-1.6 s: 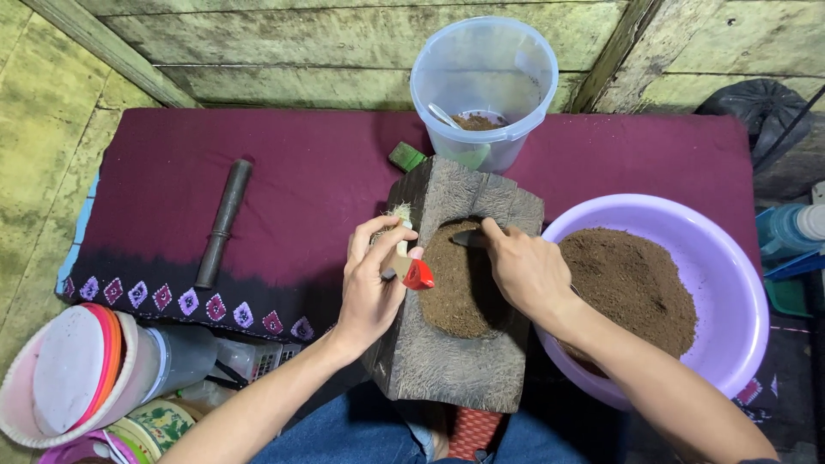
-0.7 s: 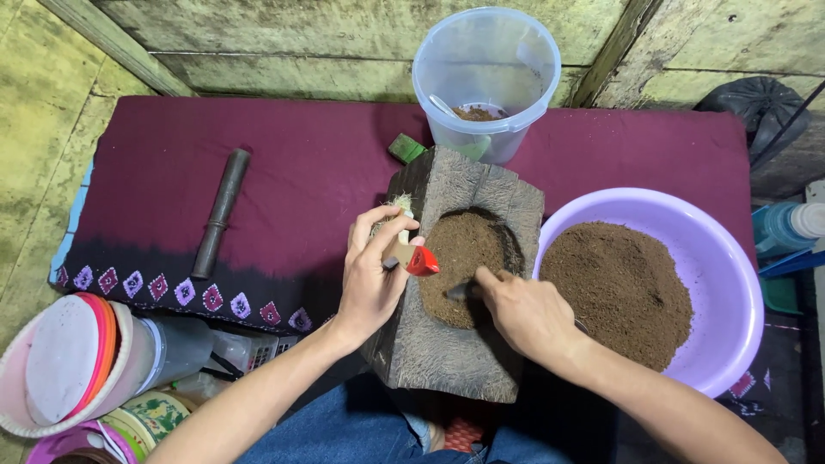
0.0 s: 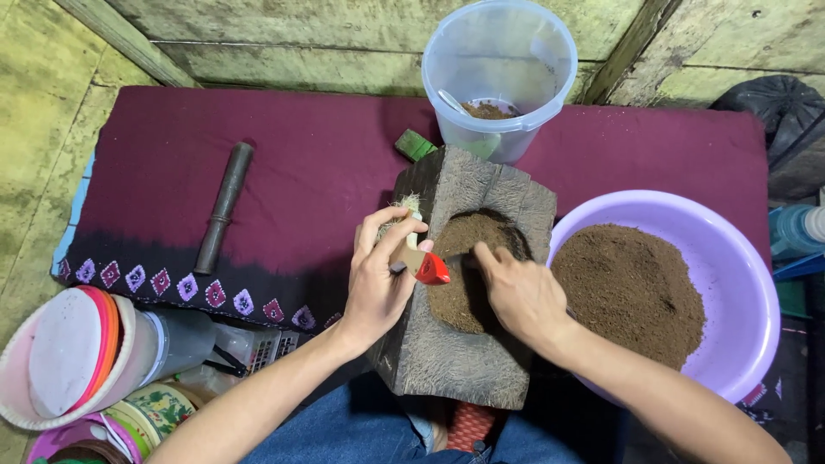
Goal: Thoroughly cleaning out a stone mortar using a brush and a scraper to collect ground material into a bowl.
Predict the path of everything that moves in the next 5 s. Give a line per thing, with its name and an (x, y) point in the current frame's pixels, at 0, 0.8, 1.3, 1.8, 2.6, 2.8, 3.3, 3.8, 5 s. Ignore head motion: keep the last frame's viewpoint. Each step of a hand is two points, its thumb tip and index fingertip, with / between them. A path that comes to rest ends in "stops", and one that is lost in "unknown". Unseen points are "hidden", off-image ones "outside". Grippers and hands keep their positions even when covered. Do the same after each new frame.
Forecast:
metal spoon scraper: (467, 260) (467, 222) (460, 278) (474, 235) (462, 285) (465, 230) (457, 282) (455, 304) (452, 296)
right hand: (499, 267)/(485, 261) (496, 242)/(490, 235) (492, 288)/(478, 280) (504, 247)/(497, 242) (490, 290)/(485, 288) (490, 245)/(491, 242) (487, 290)/(473, 285) (491, 317)/(473, 296) (489, 305)/(472, 294)

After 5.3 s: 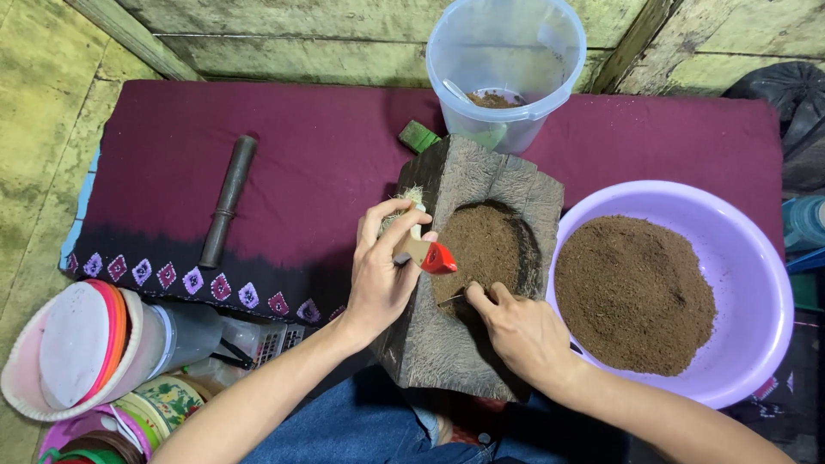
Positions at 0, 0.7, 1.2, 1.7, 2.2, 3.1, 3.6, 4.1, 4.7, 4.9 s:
metal spoon scraper: (459, 298) (470, 228) (464, 262) (455, 299) (463, 227) (462, 254) (455, 285) (457, 268) (458, 242) (452, 269)
right hand: (496, 312)/(479, 294) (495, 241)/(494, 237) (483, 273)/(477, 269) (497, 315)/(478, 297) (490, 238)/(482, 234) (481, 264)/(479, 263) (487, 295)/(479, 296) (483, 275)/(476, 277) (476, 252)/(472, 249) (464, 278)/(460, 273)

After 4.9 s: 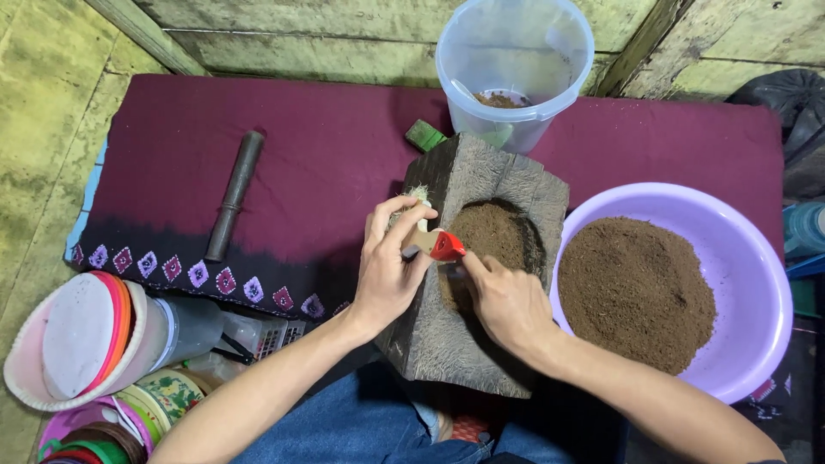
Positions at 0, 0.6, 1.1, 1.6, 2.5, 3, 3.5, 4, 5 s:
metal spoon scraper: (459, 266) (476, 240) (468, 233) (461, 285) (457, 269) (461, 282) (471, 241) (471, 257) (463, 235)
right hand: (471, 275)/(467, 270) (494, 254)/(495, 251) (494, 240)/(485, 240) (493, 293)/(480, 285) (484, 280)/(475, 275) (490, 287)/(485, 285) (499, 255)/(493, 252) (498, 269)/(497, 266) (486, 243)/(482, 242)

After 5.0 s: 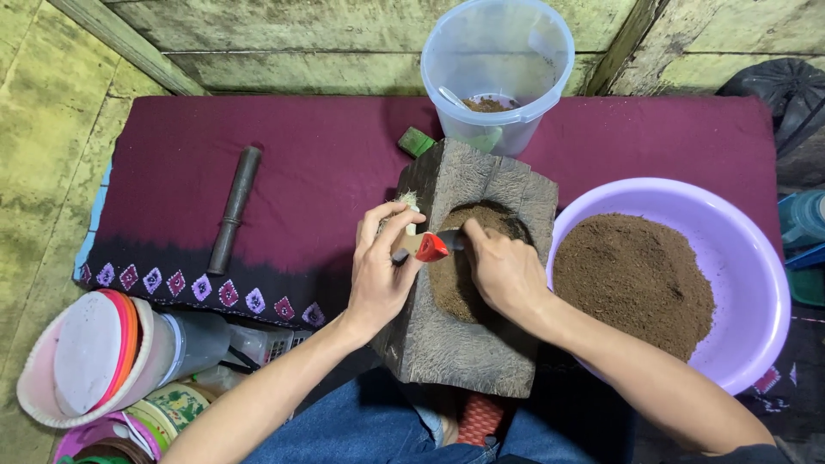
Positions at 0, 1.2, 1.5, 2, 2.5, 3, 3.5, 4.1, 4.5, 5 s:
metal spoon scraper: (455, 238) (464, 237) (455, 262) (476, 218) (462, 265) (471, 258) (465, 240) (450, 282) (456, 230) (458, 268)
right hand: (478, 245)/(474, 244) (482, 246)/(487, 243) (469, 266)/(470, 267) (499, 235)/(498, 226) (493, 274)/(489, 272) (504, 267)/(494, 264) (486, 250)/(484, 248) (472, 280)/(470, 281) (473, 246)/(473, 240) (484, 273)/(480, 268)

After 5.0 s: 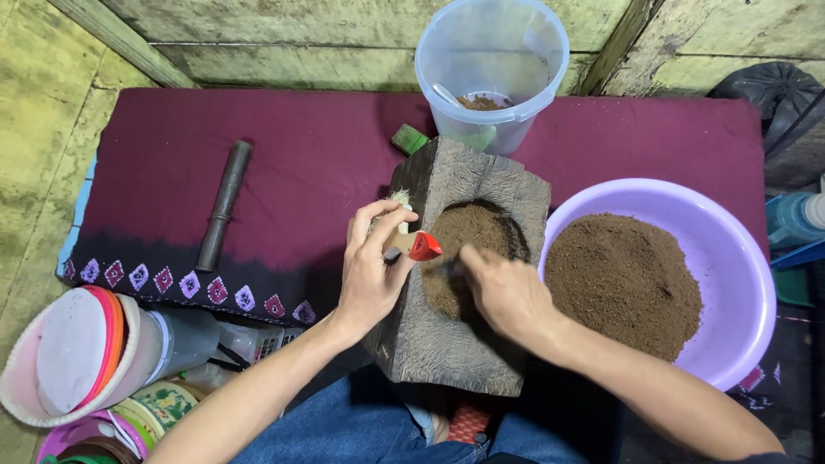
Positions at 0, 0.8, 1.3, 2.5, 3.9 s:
metal spoon scraper: (450, 267) (452, 259) (454, 241) (446, 277) (452, 289)
right hand: (477, 273)/(472, 267) (481, 271)/(471, 266) (474, 248)/(469, 248) (466, 278)/(470, 277) (484, 294)/(474, 288)

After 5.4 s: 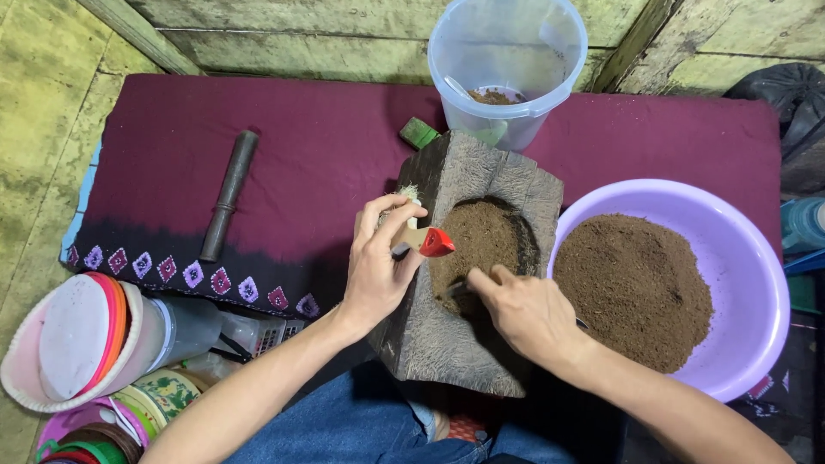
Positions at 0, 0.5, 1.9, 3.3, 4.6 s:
metal spoon scraper: (459, 287) (451, 276) (451, 276) (452, 275) (450, 255)
right hand: (494, 287)/(479, 286) (471, 276)/(466, 277) (477, 278)/(466, 276) (466, 278)/(466, 280) (473, 260)/(467, 260)

